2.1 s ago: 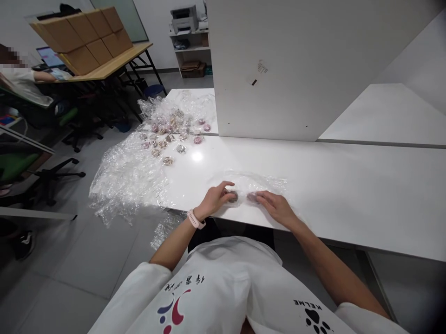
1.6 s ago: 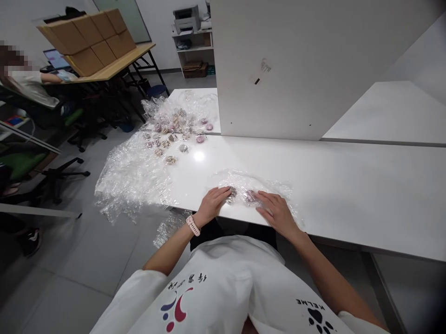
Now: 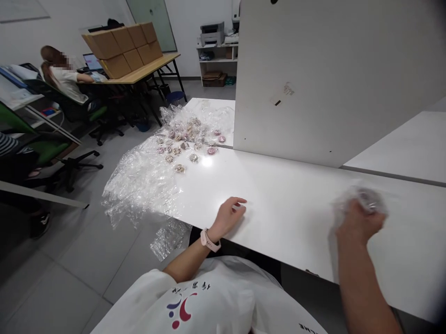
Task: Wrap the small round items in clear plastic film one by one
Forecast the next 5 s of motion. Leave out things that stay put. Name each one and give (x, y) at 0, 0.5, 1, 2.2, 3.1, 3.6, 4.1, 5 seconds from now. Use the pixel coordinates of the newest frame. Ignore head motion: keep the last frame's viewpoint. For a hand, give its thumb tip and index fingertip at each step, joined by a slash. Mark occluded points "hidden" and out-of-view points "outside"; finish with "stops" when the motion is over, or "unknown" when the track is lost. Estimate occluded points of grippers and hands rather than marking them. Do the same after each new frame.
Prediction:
clear plastic film sheet: hidden hidden (203, 141) (268, 217) (280, 227) (287, 233) (283, 219) (283, 219)
silver round badge: (194, 158) (194, 158) (194, 158) (194, 158) (194, 158) (194, 158) (206, 171) (209, 171)
pale patterned round badge: hidden hidden hidden (193, 160) (193, 160) (193, 160) (193, 160) (204, 171)
left hand: (244, 207)/(246, 201) (205, 146)/(204, 142) (209, 161)/(212, 152) (249, 192)/(248, 191) unknown

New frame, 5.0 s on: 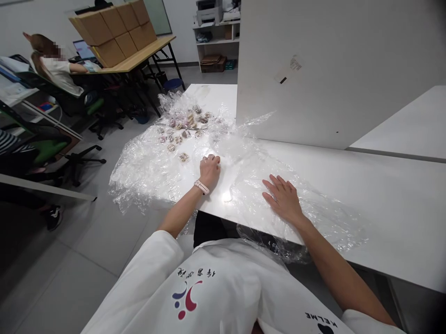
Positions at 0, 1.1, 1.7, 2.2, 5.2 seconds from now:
clear plastic film sheet: (286, 199) (286, 199) (285, 188) (278, 198) hidden
silver round badge: (212, 158) (262, 191) (262, 191) (260, 197) hidden
pale patterned round badge: (206, 158) (264, 200) (264, 200) (263, 202) hidden
left hand: (214, 166)/(218, 163) (243, 228)/(252, 222) (252, 174)/(250, 171) (251, 200)/(257, 191) (217, 162)/(214, 158)
right hand: (266, 194)/(263, 182) (297, 254)/(287, 241) (306, 188)/(307, 174) (274, 207)/(267, 193) (327, 164)/(334, 159)

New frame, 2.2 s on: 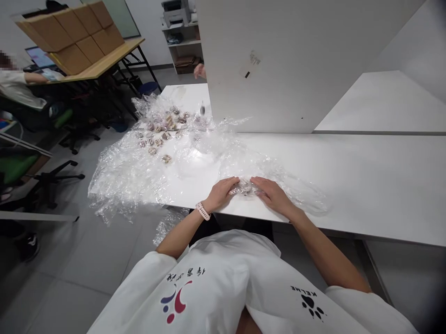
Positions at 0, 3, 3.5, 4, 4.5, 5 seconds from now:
clear plastic film sheet: hidden (201, 149) (238, 186) (270, 182) stops
crumpled clear plastic film: hidden hidden (202, 145) (202, 145) (195, 125) (141, 138)
left hand: (235, 191)/(240, 182) (198, 159)/(195, 156) (264, 220)/(251, 220) (223, 179)/(223, 174) (185, 128)/(186, 131) (121, 118)/(117, 126)
right hand: (256, 194)/(250, 182) (298, 149)/(304, 143) (263, 171)/(260, 169) (322, 184)/(347, 165) (246, 192)/(243, 180) (246, 192)/(244, 181)

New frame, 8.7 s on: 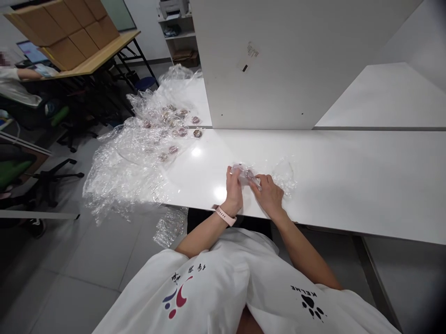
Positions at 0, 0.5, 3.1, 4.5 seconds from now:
pink round badge: (241, 172) (259, 181) hidden hidden
pink round badge: (248, 174) (263, 182) hidden hidden
clear plastic film sheet: hidden hidden (296, 185) (245, 177)
left hand: (241, 170)/(237, 164) (257, 176)/(257, 176) (276, 231)/(285, 222) (227, 165)/(222, 166)
right hand: (251, 181)/(255, 178) (283, 182)/(270, 173) (301, 201)/(302, 198) (277, 172)/(262, 167)

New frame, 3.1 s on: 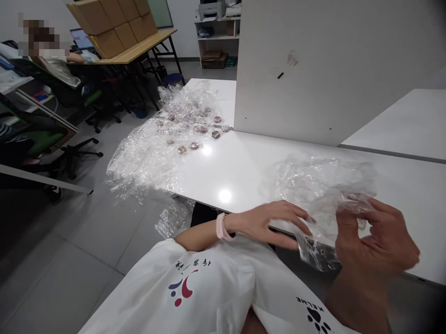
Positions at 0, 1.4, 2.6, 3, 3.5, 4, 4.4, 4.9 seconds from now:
clear plastic film sheet: (322, 197) (264, 181) (272, 186) (272, 186) (272, 186) (275, 177) (274, 172) (271, 175)
gold patterned round badge: (182, 149) (182, 149) (203, 154) (212, 153) (262, 184) (262, 186) (262, 186) (259, 182)
dark pink round badge: (194, 146) (194, 146) (214, 154) (219, 154) (274, 184) (272, 188) stops
left hand: (294, 238)/(303, 232) (247, 167)/(241, 166) (218, 159)/(219, 155) (222, 154)/(224, 152) (277, 208)/(282, 188) (246, 184)/(243, 187) (263, 191)/(266, 178) (258, 185)/(255, 184)
right hand: (324, 214)/(328, 211) (298, 182)/(282, 175) (286, 190)/(285, 185) (289, 184)/(290, 176) (295, 177)/(301, 166) (290, 206)/(287, 209) (277, 172)/(281, 172) (278, 188)/(276, 186)

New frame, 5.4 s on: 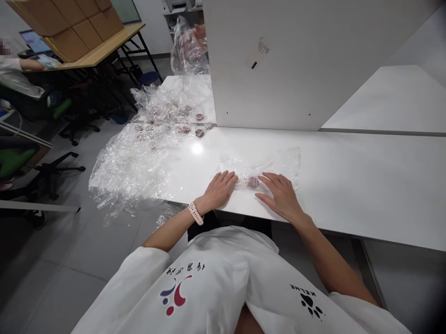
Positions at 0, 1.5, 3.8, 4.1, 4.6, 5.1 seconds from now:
clear plastic film sheet: (261, 173) (260, 190) hidden hidden hidden hidden
gold patterned round badge: (238, 181) (259, 190) hidden hidden hidden hidden
dark pink round badge: (252, 182) (262, 190) hidden hidden hidden hidden
red patterned round badge: hidden (173, 175) (178, 178) (175, 180) (255, 179) (249, 180)
clear plastic film sheet: hidden hidden (193, 135) (194, 144) (253, 181) (256, 176)
pink striped round badge: hidden (181, 142) (181, 142) (181, 142) (181, 142) (189, 146)
left hand: (230, 187)/(240, 179) (262, 187)/(260, 189) (181, 179)/(178, 172) (178, 181)/(173, 174) (260, 184)/(264, 181) (194, 146)/(198, 142)

